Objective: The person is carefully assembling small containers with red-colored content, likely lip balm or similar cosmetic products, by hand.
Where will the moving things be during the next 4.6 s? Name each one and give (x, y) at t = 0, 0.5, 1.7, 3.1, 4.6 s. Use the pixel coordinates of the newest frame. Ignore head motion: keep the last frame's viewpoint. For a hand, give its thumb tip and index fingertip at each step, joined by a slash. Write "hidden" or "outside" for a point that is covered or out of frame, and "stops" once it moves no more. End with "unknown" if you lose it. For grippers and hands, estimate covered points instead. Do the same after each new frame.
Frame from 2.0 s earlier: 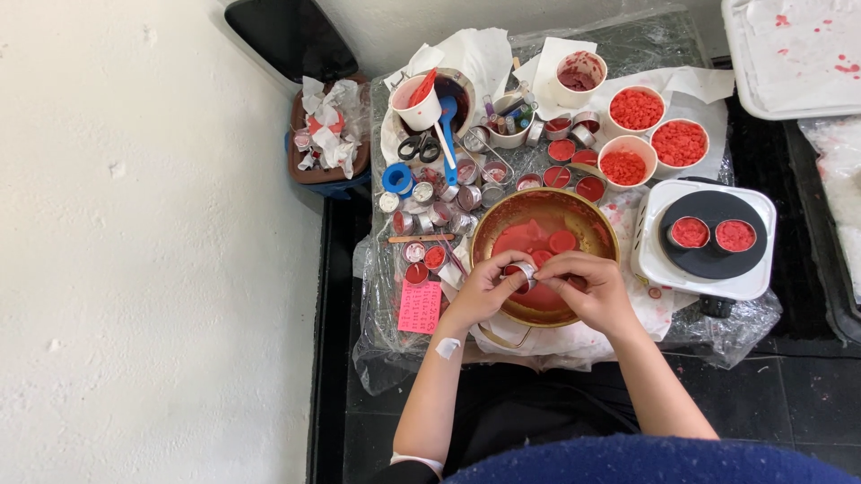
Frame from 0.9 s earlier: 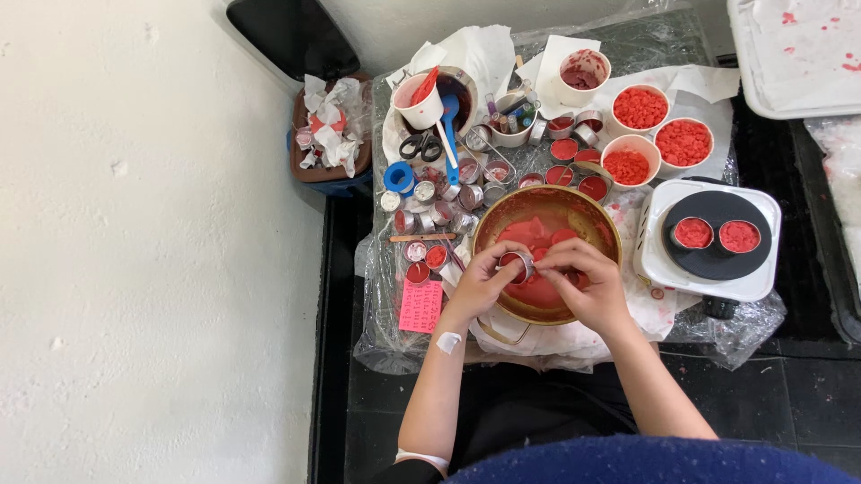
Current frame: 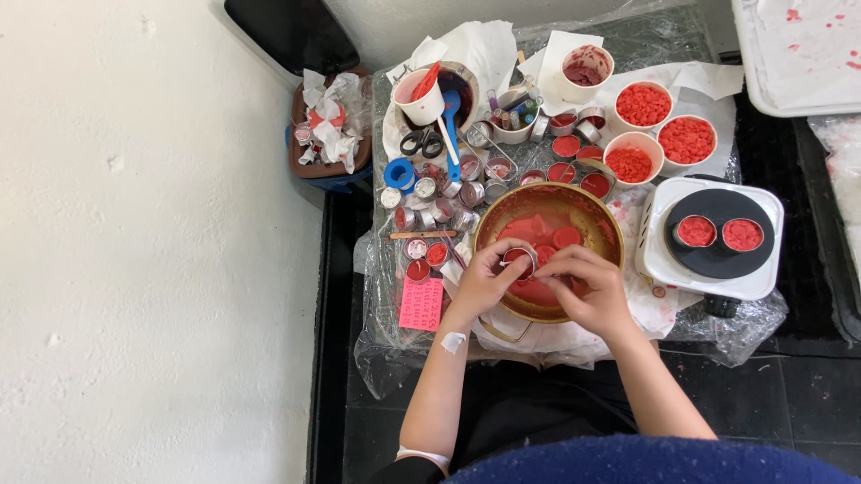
left hand: (526, 261)/(530, 251) (511, 256)/(521, 243) (540, 275)/(524, 236) (503, 250)/(515, 228) (524, 277)/(528, 246)
right hand: (549, 281)/(541, 275) (549, 264)/(544, 254) (550, 254)/(552, 250) (552, 260)/(553, 250) (556, 260)/(548, 251)

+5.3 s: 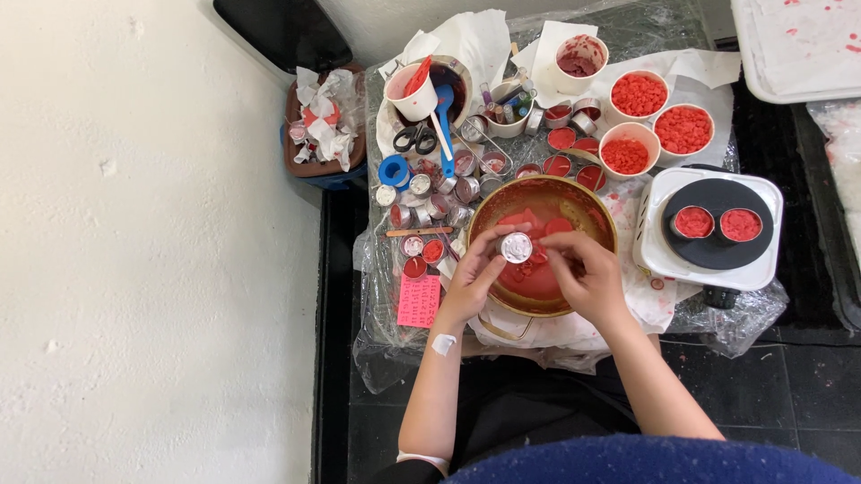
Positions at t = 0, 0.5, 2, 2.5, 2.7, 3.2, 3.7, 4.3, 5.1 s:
left hand: (506, 258)/(514, 229) (517, 271)/(507, 244) (506, 259)/(506, 229) (506, 262)/(505, 230) (512, 267)/(506, 238) (524, 280)/(509, 256) (525, 282)/(511, 262) (524, 281)/(512, 260) (525, 277)/(517, 244)
right hand: (555, 250)/(552, 238) (548, 257)/(544, 245) (563, 255)/(534, 232) (550, 253)/(549, 244) (548, 255)/(546, 241) (542, 257)/(540, 251) (542, 261)/(540, 260) (544, 260)/(539, 253) (555, 253)/(533, 228)

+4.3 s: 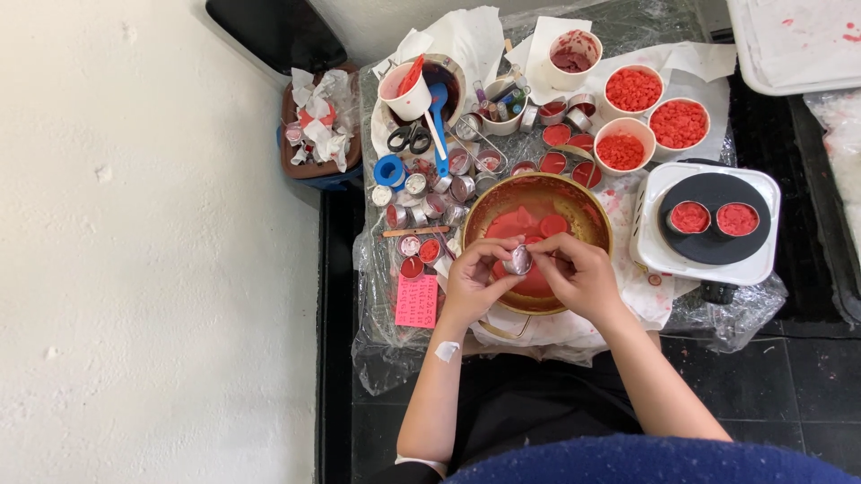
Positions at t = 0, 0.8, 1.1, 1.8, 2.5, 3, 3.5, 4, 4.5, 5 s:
small aluminum tealight cup: (517, 259) (516, 256) (512, 247) (509, 247) (512, 255) (513, 256) (513, 256) (500, 248) (491, 244) (501, 247)
left hand: (520, 280)/(508, 258) (522, 276)/(513, 243) (518, 269)/(505, 231) (510, 265)/(506, 224) (512, 271)/(514, 232) (513, 271)/(516, 234) (512, 269)/(515, 234) (499, 261)/(502, 226) (490, 256)/(489, 221) (505, 263)/(496, 226)
right hand: (540, 258)/(536, 251) (551, 250)/(528, 226) (547, 243)/(548, 232) (538, 252)/(534, 241) (536, 257)/(531, 248) (538, 257)/(534, 248) (537, 265)/(532, 257) (541, 251)/(535, 238) (527, 255)/(534, 249) (537, 253)/(532, 240)

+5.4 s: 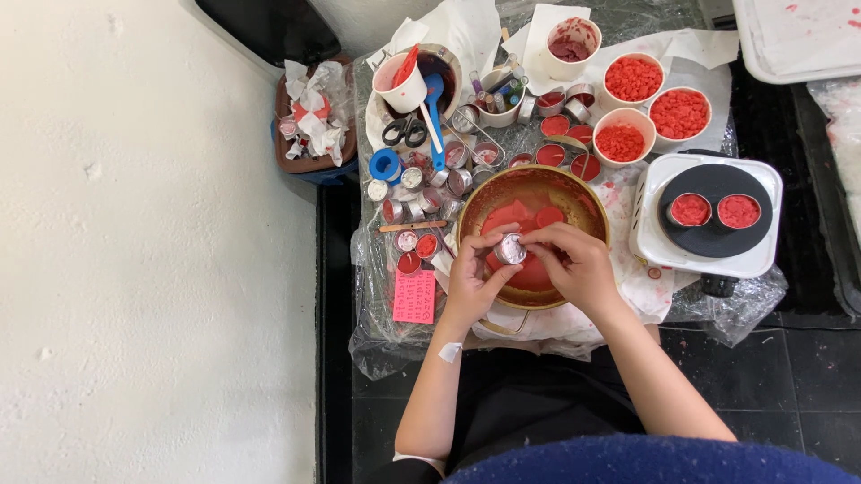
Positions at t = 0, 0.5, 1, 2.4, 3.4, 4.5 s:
left hand: (519, 269)/(501, 240) (520, 269)/(505, 240) (518, 271)/(510, 238) (511, 267)/(508, 224) (512, 268)/(504, 233) (520, 272)/(508, 241)

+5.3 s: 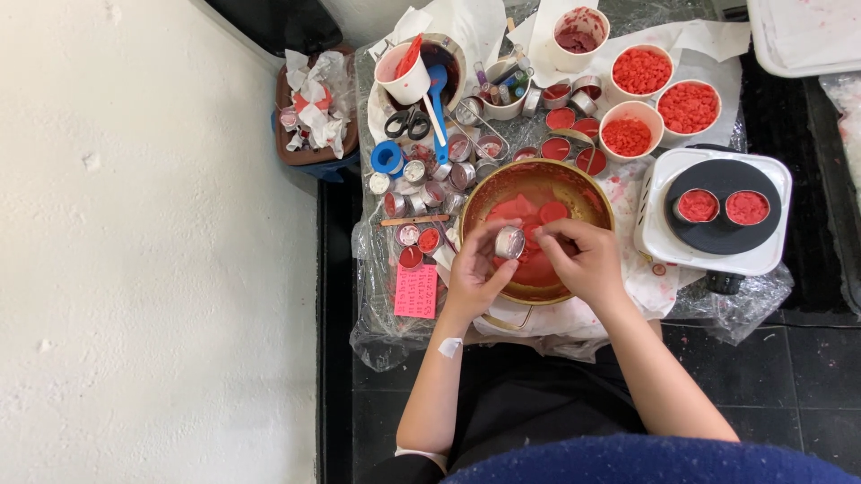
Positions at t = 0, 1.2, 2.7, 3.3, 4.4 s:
left hand: (514, 263)/(499, 219) (521, 263)/(507, 223) (525, 267)/(520, 228) stops

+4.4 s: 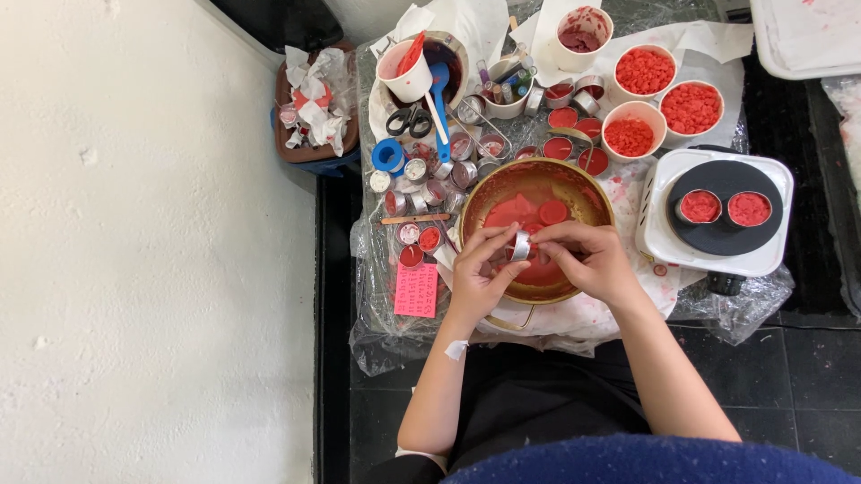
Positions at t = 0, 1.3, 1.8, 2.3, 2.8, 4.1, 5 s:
small aluminum tealight cup: (519, 246) (495, 231) (499, 236) (492, 244) (499, 247) stops
left hand: (525, 264)/(518, 227) (500, 250)/(489, 213) (503, 254)/(495, 225) (497, 250)/(500, 237) (509, 258)/(508, 240) (516, 262)/(514, 246) (516, 262)/(514, 244)
right hand: (546, 249)/(537, 239) (545, 234)/(532, 218) (535, 233)/(533, 222) (536, 240)/(534, 225) (531, 255)/(525, 244) (532, 252)/(527, 246) (533, 257)/(529, 250)

